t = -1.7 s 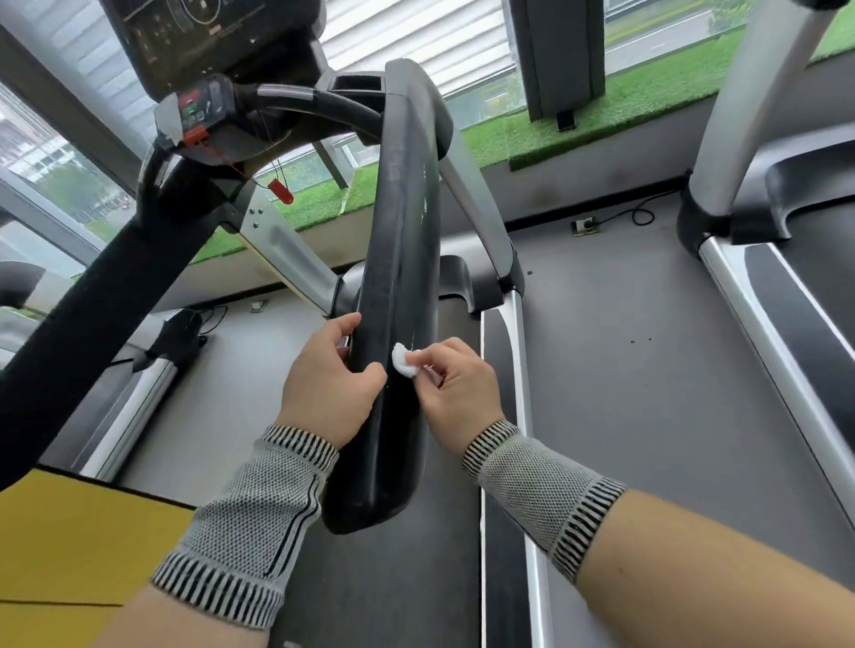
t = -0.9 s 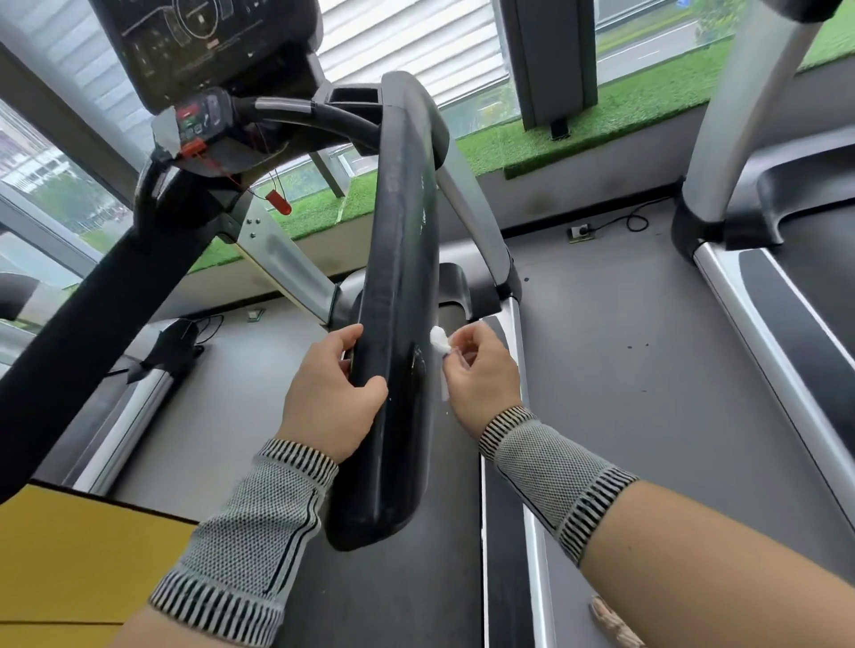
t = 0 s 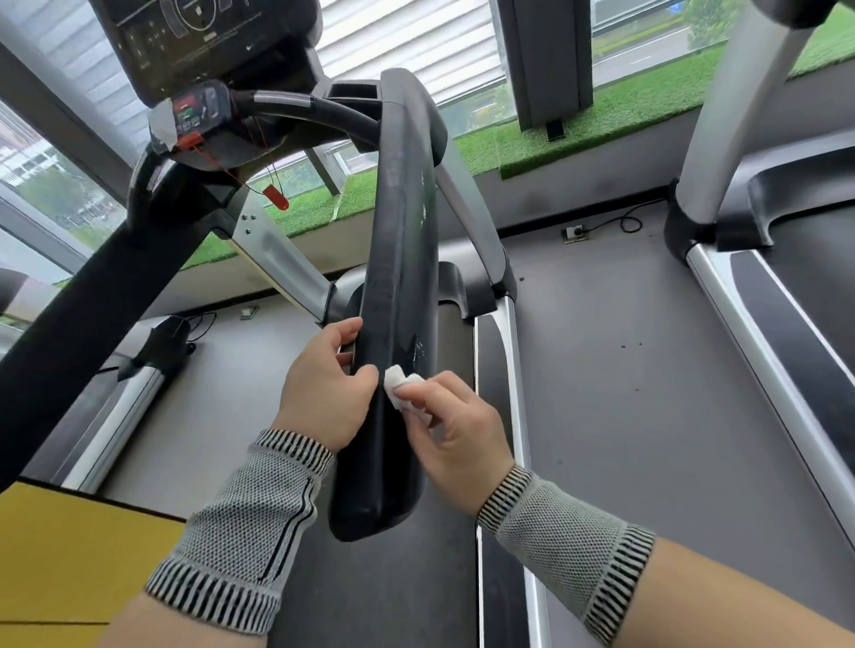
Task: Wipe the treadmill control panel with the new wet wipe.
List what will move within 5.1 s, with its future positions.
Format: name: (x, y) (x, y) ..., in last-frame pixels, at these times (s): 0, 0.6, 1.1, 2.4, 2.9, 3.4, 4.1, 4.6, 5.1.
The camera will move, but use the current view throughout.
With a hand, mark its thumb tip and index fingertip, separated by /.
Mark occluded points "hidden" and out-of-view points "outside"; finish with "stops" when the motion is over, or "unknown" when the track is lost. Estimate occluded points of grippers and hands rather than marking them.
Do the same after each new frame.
white wet wipe: (399, 386) (415, 349) (409, 351) (427, 303) (426, 334) (443, 336) (406, 309) (416, 287) (442, 323)
left hand: (371, 366)/(363, 319) (381, 354)/(367, 307) (385, 352)/(369, 303) (393, 328)/(377, 287) (397, 323)/(376, 279) (393, 326)/(373, 280) (380, 299)/(371, 259) (401, 288)/(377, 251) (396, 288)/(377, 247)
right hand: (410, 406)/(399, 387) (419, 369)/(414, 368) (419, 355)/(416, 353) (422, 299)/(423, 310) (428, 335)/(431, 348) (439, 334)/(442, 342) (411, 318)/(404, 315) (416, 288)/(420, 298) (440, 316)/(440, 326)

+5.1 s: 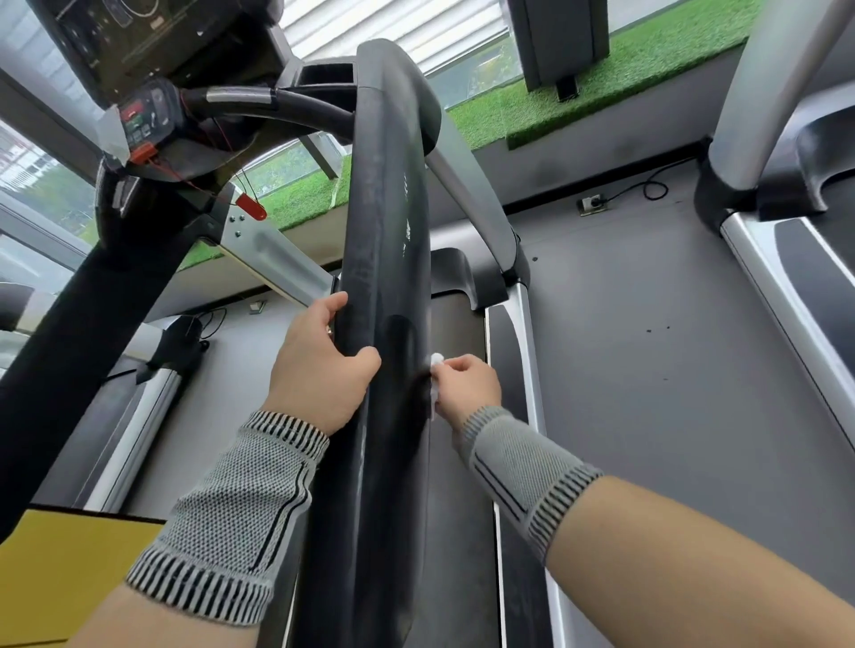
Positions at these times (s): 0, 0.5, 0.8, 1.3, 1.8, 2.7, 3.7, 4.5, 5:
white wet wipe: (436, 366) (407, 297) (413, 291) (433, 353) (421, 293) (382, 298) (432, 306) (403, 257) (381, 262)
left hand: (370, 346)/(345, 291) (363, 328)/(344, 281) (368, 321)/(346, 276) (371, 314)/(350, 266) (361, 311)/(353, 267) (373, 301)/(349, 260) (380, 271)/(352, 229) (375, 265)/(350, 228) (361, 264)/(340, 227)
right hand: (433, 356)/(433, 370) (401, 290)/(404, 308) (406, 280)/(409, 301) (445, 339)/(440, 341) (416, 284)/(417, 302) (385, 301)/(379, 299) (429, 298)/(428, 308) (400, 259)/(399, 269) (388, 262)/(379, 261)

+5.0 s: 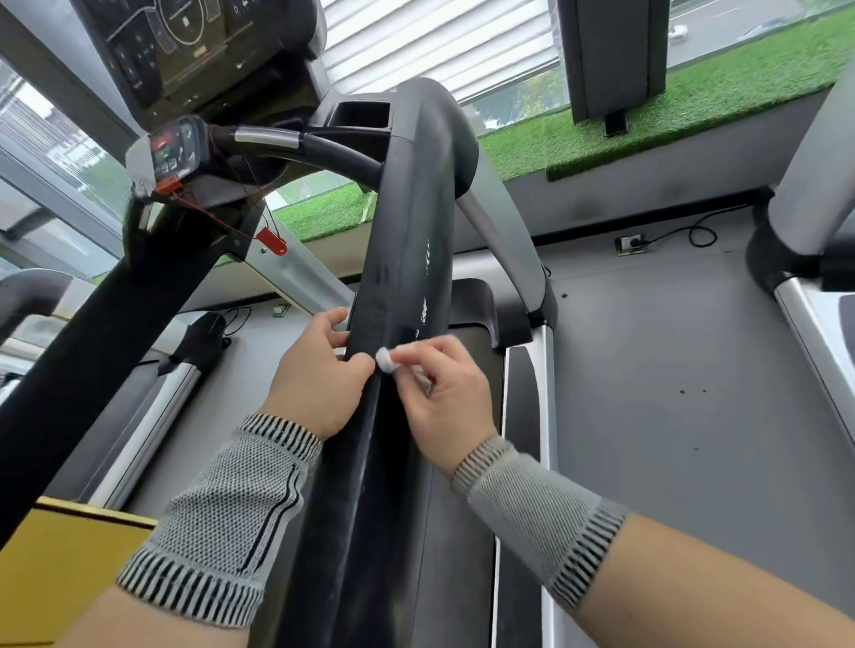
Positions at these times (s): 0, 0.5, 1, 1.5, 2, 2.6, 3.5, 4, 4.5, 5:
white wet wipe: (387, 359) (415, 319) (416, 348) (419, 322) (407, 331) (398, 328) (424, 313) (424, 302) (432, 302) (424, 318)
left hand: (365, 356)/(348, 307) (380, 339)/(350, 297) (383, 335)/(363, 289) (386, 334)/(364, 286) (380, 321)/(354, 277) (381, 311)/(360, 263) (389, 304)/(370, 262) stops
right hand: (396, 361)/(386, 358) (416, 323)/(413, 324) (422, 351)/(415, 351) (425, 325)/(418, 326) (414, 332)/(407, 332) (405, 328)/(398, 325) (420, 310)/(424, 313) (430, 308)/(421, 305) (440, 305)/(432, 304) (431, 329)/(423, 325)

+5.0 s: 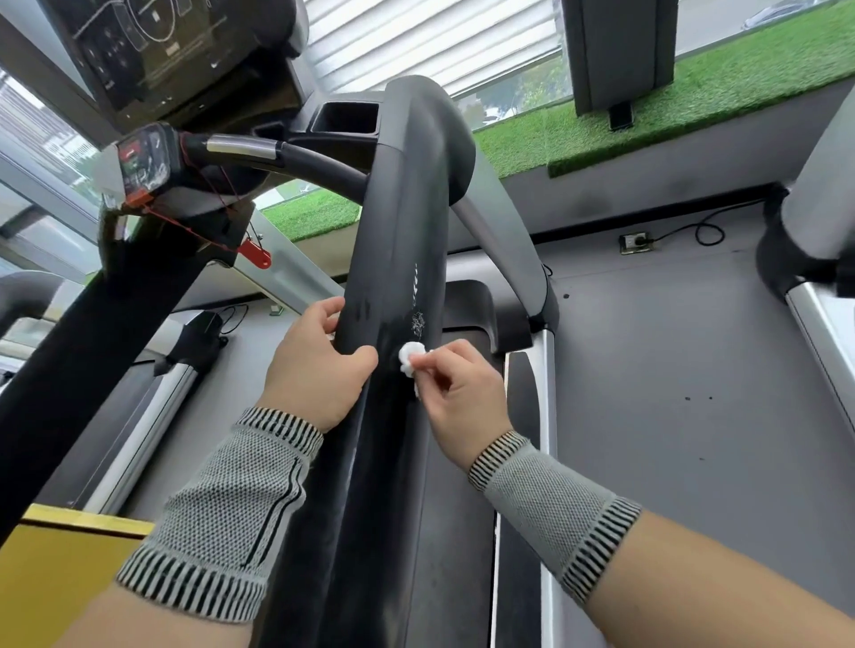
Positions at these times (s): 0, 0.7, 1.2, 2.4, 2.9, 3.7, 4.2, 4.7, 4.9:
white wet wipe: (410, 357) (396, 325) (425, 302) (405, 351) (441, 392) (470, 326) (468, 321) (444, 300) (445, 301)
left hand: (372, 346)/(352, 298) (370, 346)/(353, 296) (376, 327)/(359, 283) (374, 328)/(352, 284) (375, 326)/(352, 282) (472, 324)/(459, 325) (396, 257)/(409, 274) (386, 230)/(396, 243) (389, 226)/(405, 243)
right hand: (419, 369)/(409, 365) (401, 333)/(385, 323) (421, 302)/(413, 297) (413, 363)/(402, 352) (441, 375)/(443, 389) (476, 304)/(472, 308) (510, 311)/(523, 311) (427, 344)/(455, 292) (432, 303)/(444, 316)

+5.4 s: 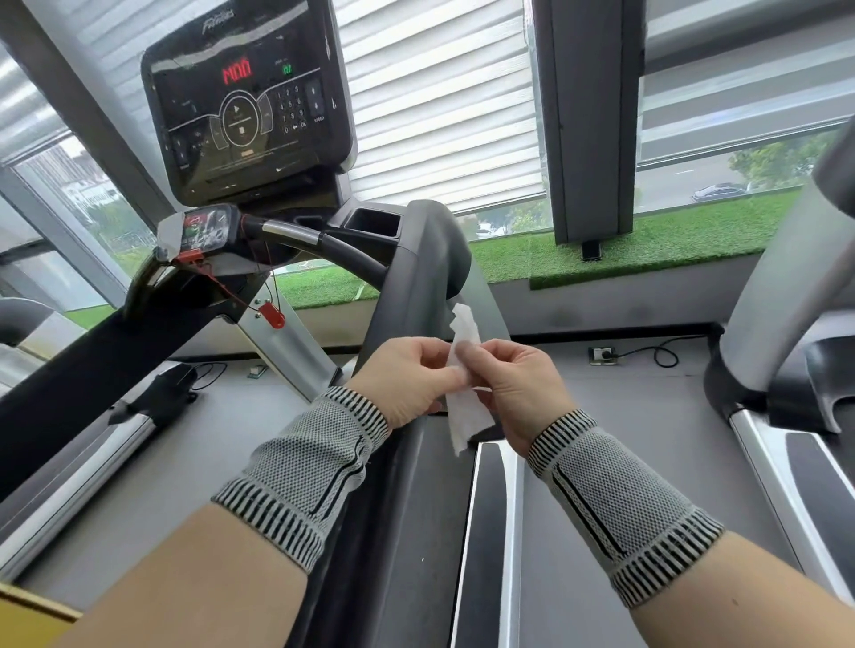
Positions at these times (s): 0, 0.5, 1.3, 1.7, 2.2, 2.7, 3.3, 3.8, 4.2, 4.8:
white wet wipe: (464, 381) (456, 387) (449, 362) (458, 364) (449, 361) (430, 354) (383, 418) (429, 418) (420, 386) (391, 384)
left hand: (477, 369)/(476, 365) (453, 359)/(458, 359) (400, 320)/(400, 310) (412, 331)/(388, 357) (437, 346)/(433, 344) (431, 348)/(437, 363) (369, 368)/(373, 348) (375, 361)/(366, 334) (376, 359)/(365, 332) (375, 363)/(368, 338)
right hand: (451, 346)/(461, 367) (460, 338)/(467, 363) (496, 347)/(496, 318) (503, 339)/(526, 355) (472, 353)/(475, 333) (426, 370)/(429, 355) (397, 427)/(387, 412) (434, 403)/(431, 405) (425, 386)/(421, 377) (408, 392)/(398, 387)

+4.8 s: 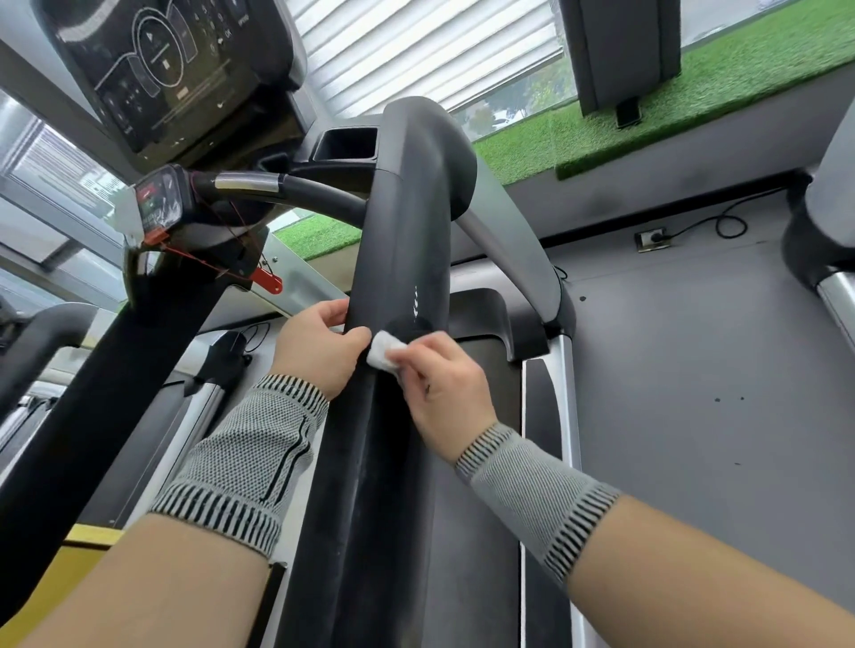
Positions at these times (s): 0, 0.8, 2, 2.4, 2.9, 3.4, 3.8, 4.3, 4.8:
white wet wipe: (385, 351) (445, 346) (448, 349) (437, 316) (434, 315) (436, 321) (439, 314) (447, 317) (412, 315)
left hand: (364, 328)/(352, 298) (386, 314)/(380, 300) (384, 314)/(367, 299) (374, 311)/(364, 298) (379, 315)/(360, 301) (382, 295)/(352, 263) (381, 294)/(352, 264) (382, 296)/(353, 266) (382, 299)/(356, 269)
right hand: (407, 357)/(395, 353) (450, 344)/(442, 346) (456, 354)/(450, 352) (444, 324)/(436, 324) (447, 323)/(438, 320) (449, 329)/(440, 328) (446, 323)/(437, 321) (452, 324)/(446, 324) (424, 324)/(415, 317)

